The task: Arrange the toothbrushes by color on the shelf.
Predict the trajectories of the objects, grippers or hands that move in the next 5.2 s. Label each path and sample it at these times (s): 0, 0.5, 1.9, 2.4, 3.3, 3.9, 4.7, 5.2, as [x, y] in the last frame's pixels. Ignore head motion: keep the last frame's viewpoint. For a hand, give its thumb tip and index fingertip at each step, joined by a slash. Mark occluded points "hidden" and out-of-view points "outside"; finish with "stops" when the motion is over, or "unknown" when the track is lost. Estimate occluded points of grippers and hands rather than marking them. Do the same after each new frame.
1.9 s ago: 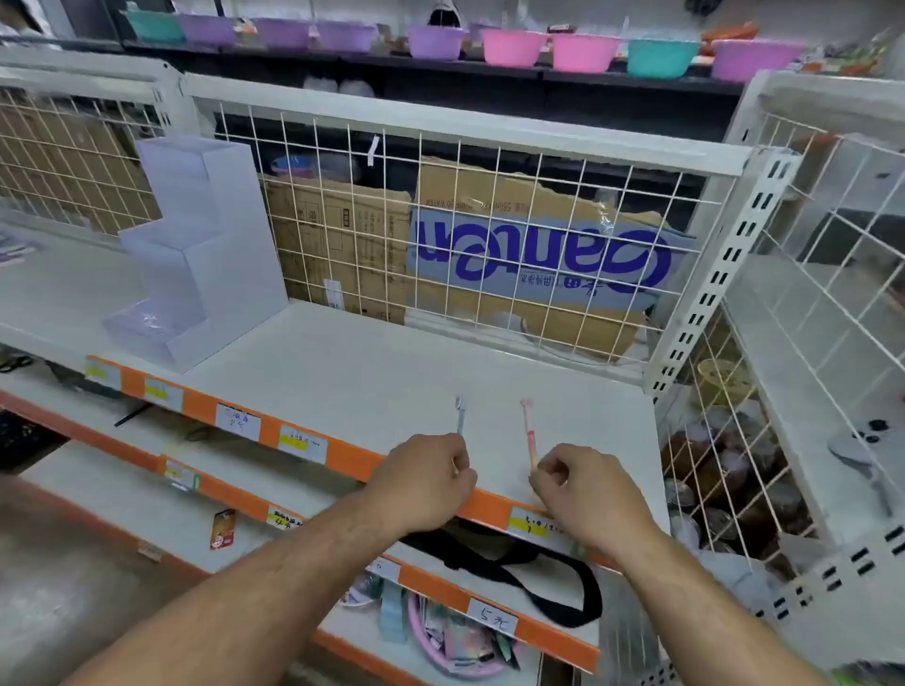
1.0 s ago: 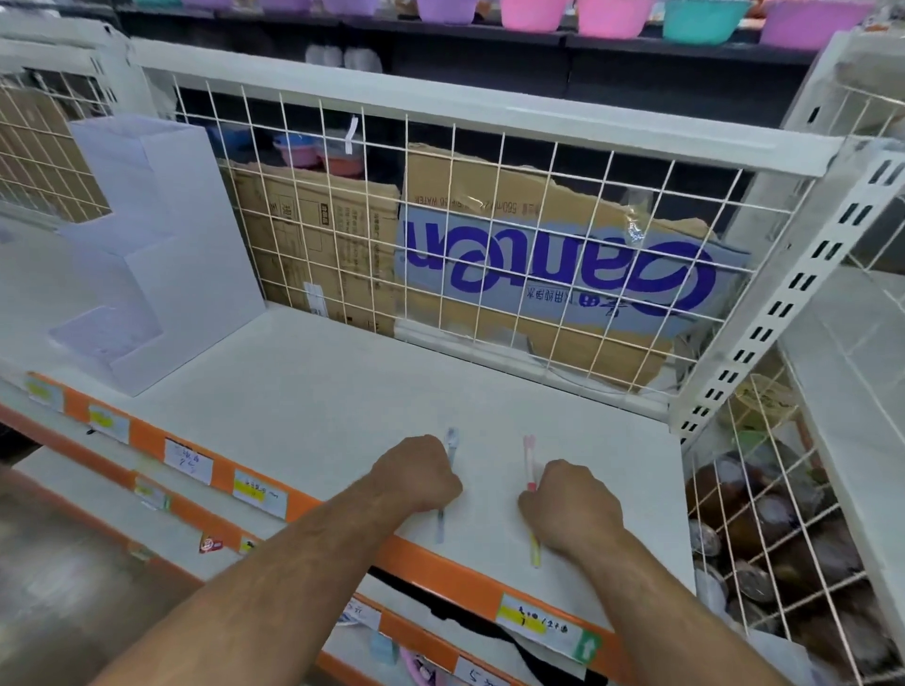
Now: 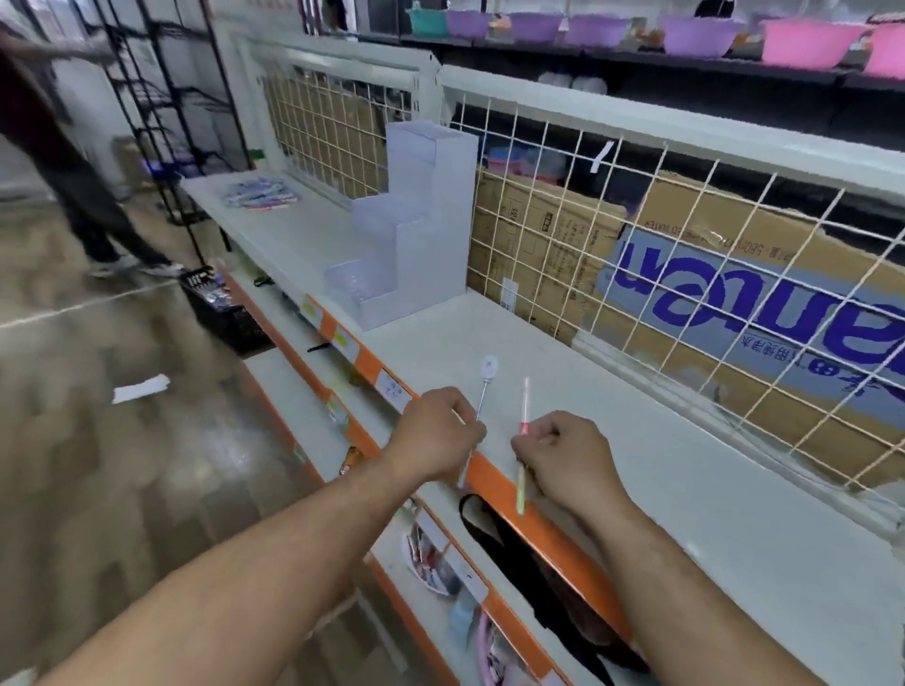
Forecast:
gray-blue toothbrush: [475, 421] [290, 360] [199, 228] [194, 201] [277, 195] [289, 219] [281, 220] [289, 217]
pink and yellow toothbrush: [523, 444] [315, 366] [212, 218] [199, 187] [277, 188] [283, 210] [300, 233] [286, 222]
left hand: [479, 425]/[472, 425] [281, 359]/[271, 361] [189, 222]/[187, 224] [183, 194]/[181, 194] [266, 188]/[264, 187] [275, 208]/[276, 213] [282, 202]/[286, 201] [275, 207]/[280, 206]
right hand: [518, 440]/[523, 445] [317, 367]/[325, 371] [217, 223]/[219, 224] [203, 192]/[204, 193] [280, 194]/[278, 192] [283, 212]/[282, 214] [304, 234]/[303, 234] [288, 217]/[294, 220]

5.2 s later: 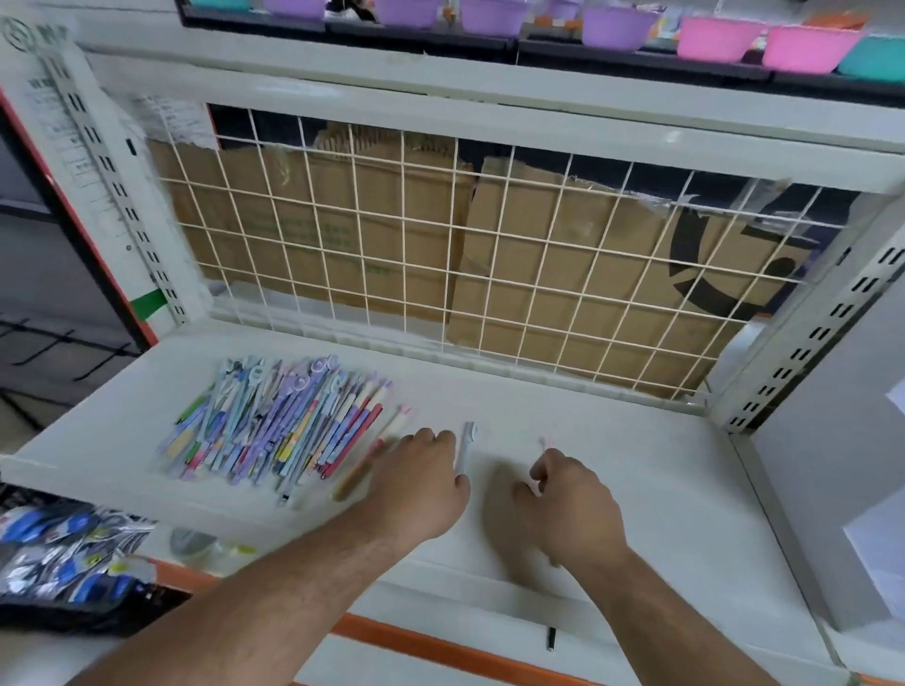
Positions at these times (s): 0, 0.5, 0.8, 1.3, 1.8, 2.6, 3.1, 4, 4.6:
pink and yellow toothbrush: [372, 453] [372, 453] [367, 420] [352, 453] [361, 453] [501, 467] [560, 479] [566, 479] [567, 500]
purple and white toothbrush: hidden hidden hidden hidden [371, 449] [487, 478] [547, 467] [529, 473] [531, 477]
red toothbrush: hidden hidden hidden hidden hidden [528, 468] [666, 505] [668, 513] [668, 513]
left hand: [465, 466]/[449, 450] [382, 433]/[372, 411] [386, 440]/[370, 426] [373, 448]/[371, 439] [384, 447]/[383, 454] [518, 466]/[526, 478] [570, 460]/[584, 476] [578, 466]/[575, 479] [543, 450]/[553, 466]
right hand: [524, 480]/[535, 477] [444, 467]/[456, 463] [436, 467]/[444, 465] [439, 475]/[445, 476] [443, 480]/[446, 483] [528, 499]/[532, 492] [679, 530]/[673, 529] [567, 489]/[575, 501] [560, 485]/[563, 500]

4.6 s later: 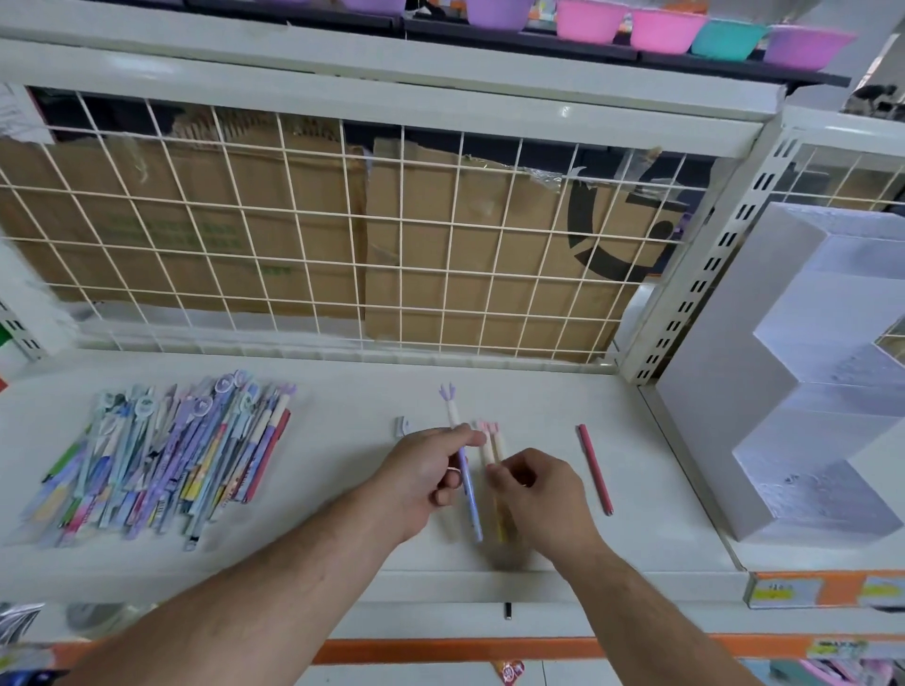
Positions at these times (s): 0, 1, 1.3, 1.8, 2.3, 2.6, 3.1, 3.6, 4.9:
purple and white toothbrush: [464, 463] [513, 479] stops
pair of red toothbrushes: [267, 455] [267, 455] [267, 455] [267, 455] [288, 426] [288, 427] [289, 430] [333, 440] [567, 461]
purple and white toothbrush: hidden hidden hidden [266, 408] [287, 415] [304, 422] [307, 428] [320, 429] [476, 441]
blue, cream and yellow toothbrush: hidden hidden hidden hidden hidden hidden hidden [335, 502] [499, 495]
left hand: [472, 433]/[485, 447] [440, 468]/[445, 459] [357, 466]/[350, 453] [260, 455]/[254, 443] [266, 457]/[268, 437] [273, 459]/[280, 449] [277, 461]/[290, 437] [343, 435]/[347, 446] [503, 449]/[501, 461]
right hand: [493, 464]/[498, 479] [490, 469]/[494, 476] [396, 479]/[404, 457] [322, 471]/[336, 452] [317, 471]/[332, 457] [324, 475]/[338, 460] [339, 488]/[349, 474] [341, 469]/[349, 488] [578, 497]/[570, 501]

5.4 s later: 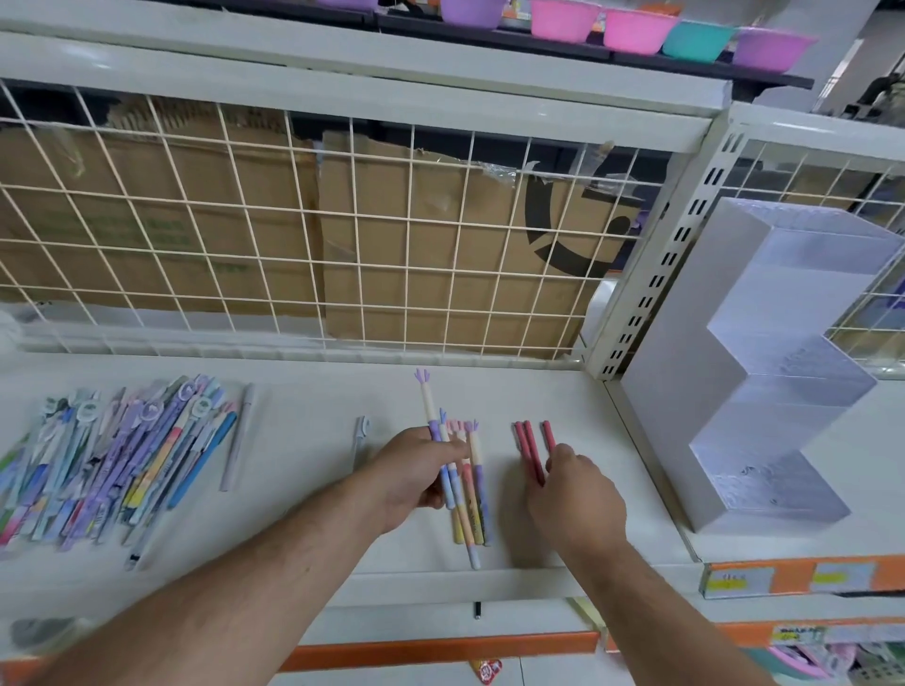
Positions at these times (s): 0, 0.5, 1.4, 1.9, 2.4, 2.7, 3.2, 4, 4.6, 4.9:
purple and white toothbrush: [438, 438] [419, 440] [393, 465] [436, 470] [431, 460] [403, 457] stops
blue, cream and yellow toothbrush: [461, 491] [450, 488] [476, 477] stops
gray toothbrush: [238, 437] [238, 437] [238, 437] [238, 437] [238, 437] [238, 437] [238, 437] [253, 414] [265, 420] [258, 415]
blue toothbrush: [202, 460] [202, 460] [202, 460] [202, 460] [202, 460] [202, 460] [202, 460] [239, 431] [256, 445] [252, 441]
pink and yellow toothbrush: hidden hidden hidden hidden hidden hidden hidden [231, 416] [247, 428] [223, 482]
left hand: [465, 445]/[466, 455] [452, 443]/[465, 446] [424, 459]/[402, 476] [447, 462]/[426, 486] [445, 458]/[425, 464] [441, 458]/[422, 459] [277, 455]/[262, 444] [249, 449]/[220, 436] [229, 467]/[235, 461] [247, 451]/[239, 460]
right hand: [542, 467]/[553, 469] [460, 472]/[471, 491] [474, 468]/[485, 478] [485, 467]/[481, 479] [498, 472]/[491, 482] [469, 465]/[476, 482] [333, 465]/[342, 443] [298, 465]/[309, 447] [310, 475]/[321, 464] [309, 486]/[316, 477]

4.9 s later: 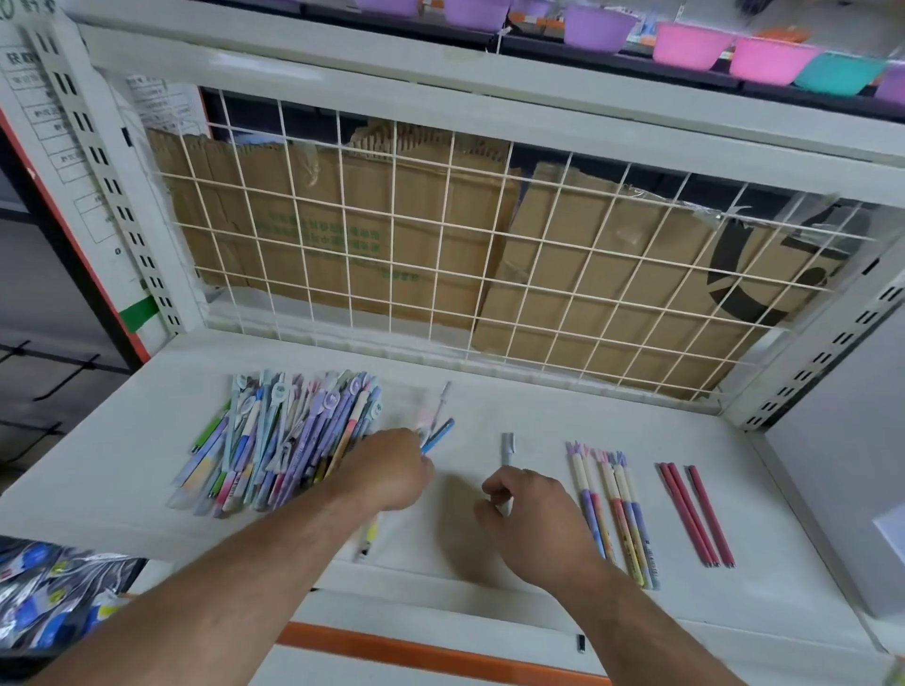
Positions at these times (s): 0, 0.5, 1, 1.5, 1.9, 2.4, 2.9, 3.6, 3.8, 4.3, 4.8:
gray toothbrush: [433, 420] [503, 439] [543, 489] stops
blue toothbrush: [428, 444] [472, 478] [480, 453] [479, 460] [472, 451] [505, 456] [509, 463] [459, 464] [461, 468] [534, 474] [678, 502]
pink and yellow toothbrush: [396, 478] [468, 517] [475, 513] [504, 498] [561, 482] [604, 503] [602, 479] hidden hidden hidden hidden
gray toothbrush with white ends: hidden [471, 531] [476, 524] [490, 518] [486, 505] [518, 519] [558, 511] [527, 490] [529, 492] [533, 450] [533, 450]
left hand: [419, 452]/[410, 460] [487, 483]/[490, 495] [497, 481]/[499, 491] [504, 457]/[516, 468] [495, 450]/[510, 464] [525, 480]/[545, 475] [548, 465]/[546, 470] [467, 447]/[494, 470] [466, 446]/[495, 470] [546, 469]/[549, 490] [608, 485]/[616, 472]
right hand: [482, 497]/[483, 489] [496, 465]/[489, 479] [540, 511]/[544, 516] [504, 512]/[507, 517] [561, 504]/[564, 510] [605, 509]/[611, 523] [566, 530]/[573, 532] [537, 497]/[534, 492] [539, 493]/[531, 498] [535, 502]/[542, 509] [677, 519]/[679, 524]

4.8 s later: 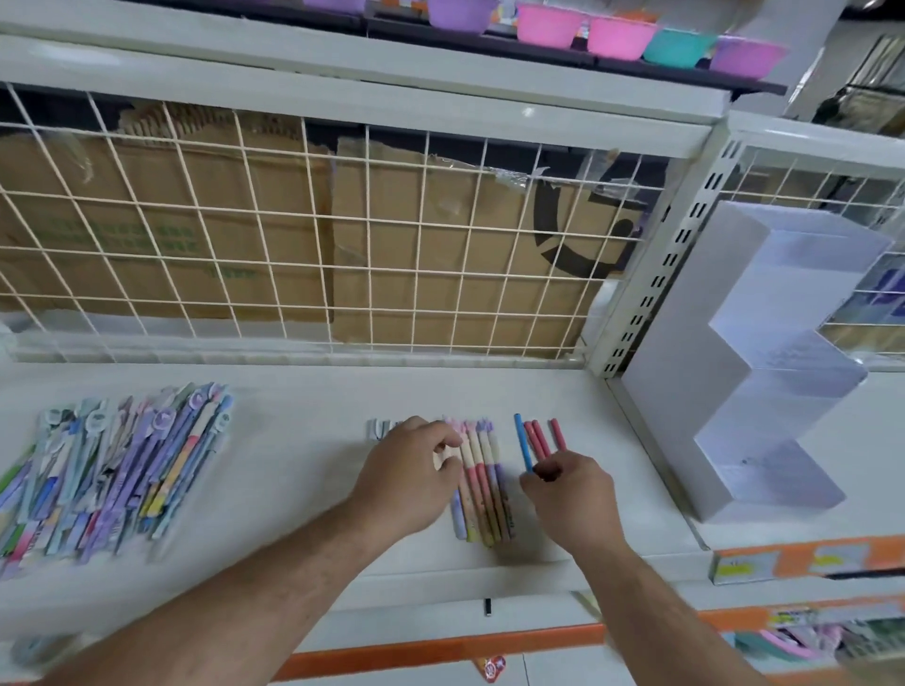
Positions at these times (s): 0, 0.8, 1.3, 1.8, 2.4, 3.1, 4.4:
blue toothbrush: [527, 455] [559, 460] stops
blue toothbrush: hidden hidden hidden hidden [257, 428] [255, 476] [537, 456]
bunch of pastel toothbrushes: hidden hidden [168, 470] [187, 444] [212, 479] [236, 467] [425, 471]
left hand: [454, 452]/[464, 438] [450, 459]/[453, 448] [291, 465]/[290, 445] [233, 464]/[196, 457] [226, 465]/[228, 463] [251, 452]/[242, 469] [443, 451]/[449, 466]
right hand: [526, 471]/[528, 476] [484, 468]/[479, 466] [336, 481]/[334, 476] [295, 475]/[291, 474] [298, 476]/[293, 474] [322, 489]/[314, 492] [542, 489]/[541, 496]

